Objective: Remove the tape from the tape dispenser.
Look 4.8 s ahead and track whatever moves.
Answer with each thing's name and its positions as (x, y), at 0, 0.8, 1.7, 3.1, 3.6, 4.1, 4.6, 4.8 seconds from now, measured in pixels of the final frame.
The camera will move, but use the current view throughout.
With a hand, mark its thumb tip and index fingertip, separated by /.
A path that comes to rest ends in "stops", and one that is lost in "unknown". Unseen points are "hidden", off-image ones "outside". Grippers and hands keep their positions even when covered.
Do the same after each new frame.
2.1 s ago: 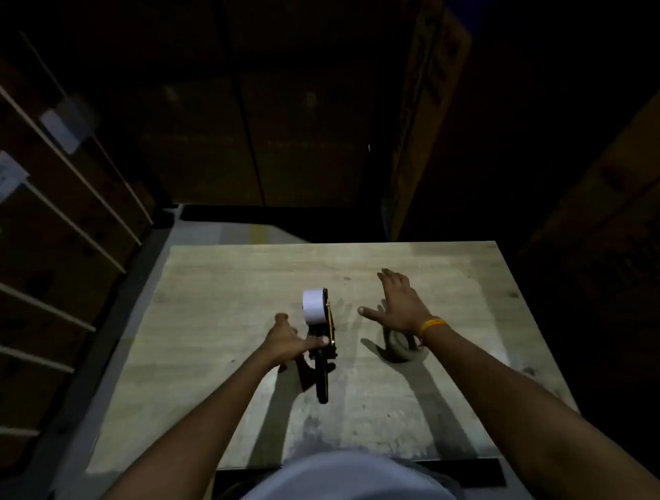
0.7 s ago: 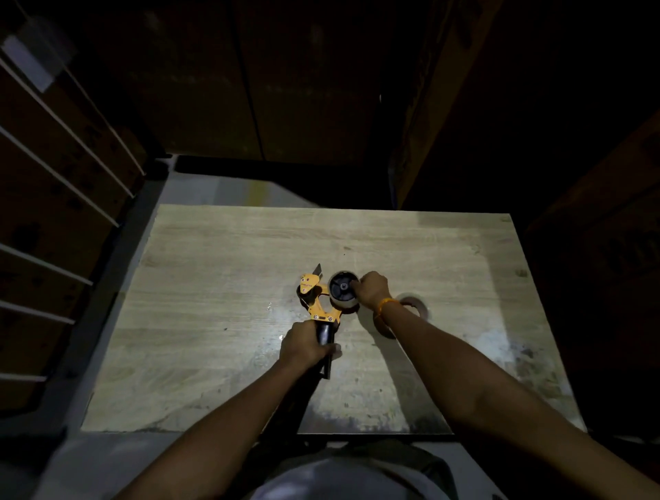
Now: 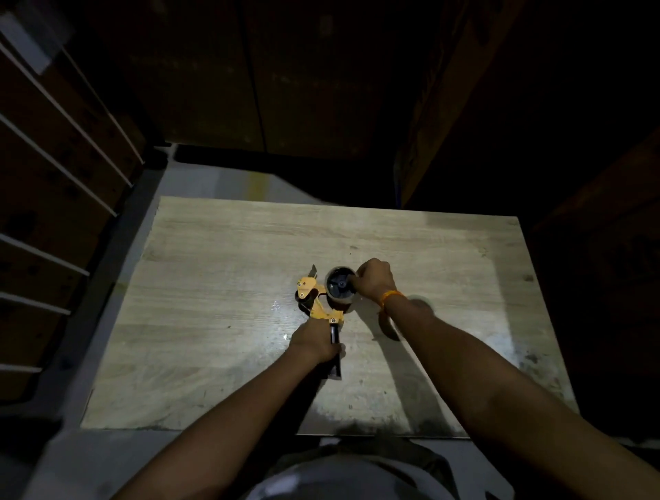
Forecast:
yellow and black tape dispenser: (325, 312) (325, 318) (320, 313) (324, 327) (335, 327) (333, 328) (336, 330) (352, 318)
white empty tape core: (341, 285) (328, 282) (319, 275) (319, 290) (324, 289) (338, 294) (333, 291) (301, 295)
left hand: (346, 346)/(328, 339) (338, 302)/(331, 270) (328, 298)/(330, 261) (321, 315)/(323, 290) (328, 313)/(327, 285) (339, 304)/(336, 275) (336, 318)/(330, 289) (305, 321)/(297, 302)
right hand: (351, 279)/(363, 289) (346, 283)/(346, 279) (338, 287)/(347, 273) (327, 312)/(332, 283) (338, 313)/(338, 282) (329, 305)/(341, 279) (337, 309)/(343, 282) (360, 311)/(369, 284)

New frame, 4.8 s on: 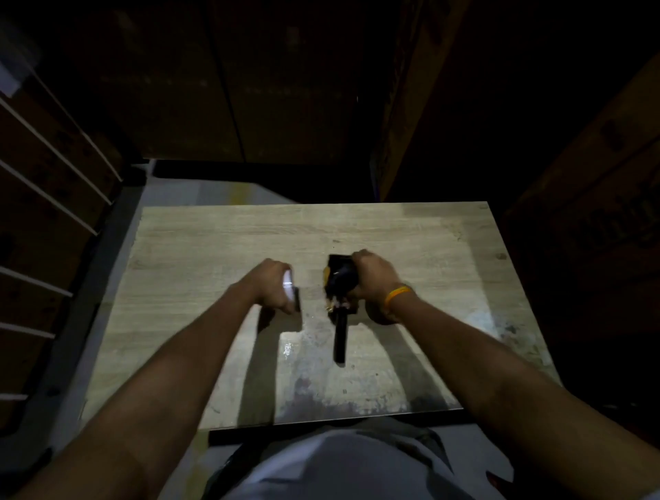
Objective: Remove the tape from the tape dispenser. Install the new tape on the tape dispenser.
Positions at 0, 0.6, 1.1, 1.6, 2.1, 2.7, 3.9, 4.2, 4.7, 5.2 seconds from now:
yellow and black tape dispenser: (338, 303) (312, 309) (304, 314) (313, 320) (320, 314) (310, 315) (301, 315) (300, 314) stops
white empty tape core: (288, 286) (305, 260) (307, 267) (369, 256) (411, 258) stops
clear tape roll: (396, 302) (396, 302) (396, 302) (396, 302) (396, 302) (410, 296) (330, 290) (325, 288) (322, 284) (317, 280)
left hand: (294, 310)/(284, 294) (319, 274)/(291, 249) (324, 284)/(292, 259) (372, 278)/(339, 239) (307, 320)/(300, 310) (305, 346)/(283, 345) (304, 349)/(284, 344) (307, 349)/(286, 345) (310, 347)/(284, 352) (308, 348)/(282, 351)
right hand: (346, 296)/(352, 271) (328, 308)/(334, 280) (319, 317)/(347, 273) (359, 274)/(369, 244) (402, 267)/(424, 259) (379, 312)/(420, 298) (315, 304)/(351, 266) (311, 306)/(340, 276) (323, 312)/(324, 301) (317, 307)/(316, 292)

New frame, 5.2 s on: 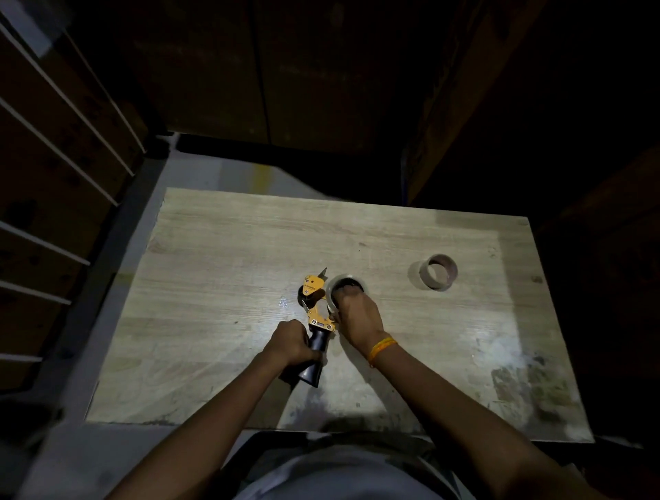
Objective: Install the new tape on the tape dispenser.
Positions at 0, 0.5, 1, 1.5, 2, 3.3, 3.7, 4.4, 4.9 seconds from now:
yellow and black tape dispenser: (319, 320) (319, 319) (319, 320) (319, 322) (305, 322) (331, 325) (329, 323) (328, 305) (349, 275)
clear tape roll: (345, 293) (343, 297) (341, 299) (342, 301) (345, 299) (347, 300) (347, 298) (342, 281) (362, 248)
left hand: (326, 357)/(298, 356) (329, 358)/(300, 355) (327, 360)/(300, 355) (328, 359)/(300, 362) (324, 370)/(303, 370) (323, 309)/(318, 307) (322, 309)/(315, 308) (316, 292)/(314, 291) (325, 263)/(325, 259)
right hand: (339, 316)/(339, 299) (329, 314)/(348, 291) (344, 326)/(343, 270) (331, 318)/(338, 281) (314, 328)/(304, 311) (316, 356)/(337, 350) (303, 353)/(319, 346) (323, 332)/(328, 340) (341, 303)/(345, 310)

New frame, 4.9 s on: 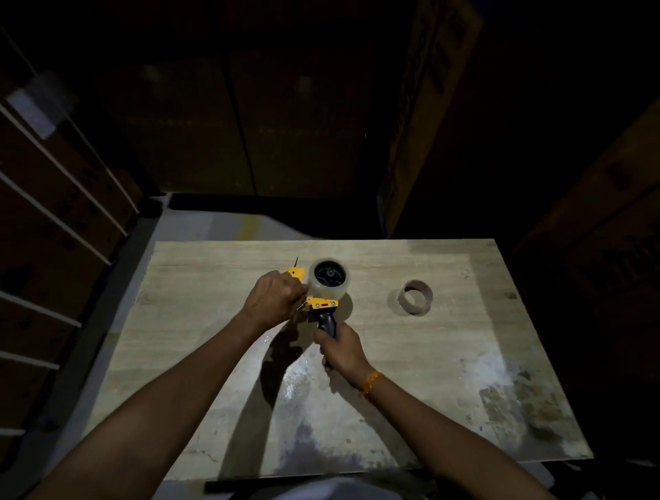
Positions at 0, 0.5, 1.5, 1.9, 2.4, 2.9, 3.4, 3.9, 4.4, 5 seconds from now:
yellow and black tape dispenser: (320, 304) (337, 288) (329, 308) (330, 306) (331, 312) (334, 311) (338, 315) (337, 320) stops
clear tape roll: (328, 277) (348, 260) (339, 283) (341, 282) (339, 295) (339, 294) (334, 303) (333, 310) stops
left hand: (301, 296)/(301, 293) (314, 285)/(318, 273) (297, 303)/(303, 292) (300, 297)/(299, 296) (294, 285)/(290, 282) (300, 263)/(294, 264) (309, 259)/(305, 263) (315, 259)/(311, 261) (313, 261)/(313, 260) (325, 258)/(319, 264)
right hand: (318, 333)/(323, 340) (334, 316)/(338, 329) (323, 337)/(326, 349) (327, 335)/(327, 349) (330, 343)/(332, 359) (333, 354)/(339, 357) (339, 358)/(345, 357) (337, 366)/(347, 367) stops

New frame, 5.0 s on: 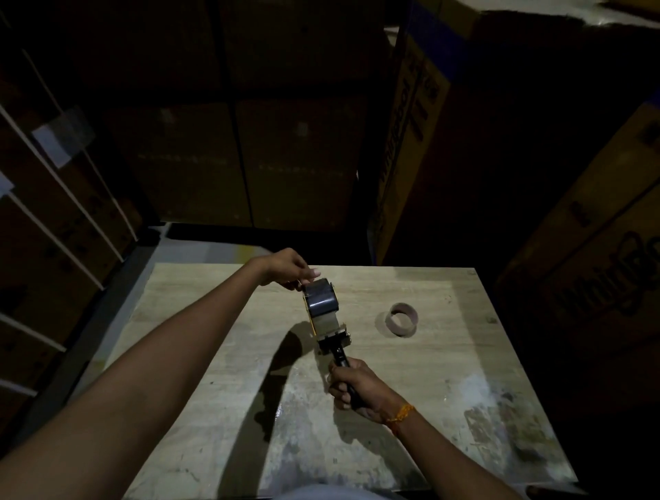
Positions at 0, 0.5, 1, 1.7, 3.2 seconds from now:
yellow and black tape dispenser: (329, 332) (328, 328) (327, 323) (334, 305) (322, 326)
clear tape roll: (327, 323) (325, 316) (324, 314) (335, 302) (336, 306)
left hand: (317, 274)/(311, 280) (314, 274)/(313, 276) (314, 268)/(311, 272) (328, 251)/(327, 255) (287, 340)/(278, 346)
right hand: (328, 376)/(335, 374) (323, 340)/(317, 363) (330, 326)/(330, 359) (339, 307)/(334, 350) (318, 350)/(322, 356)

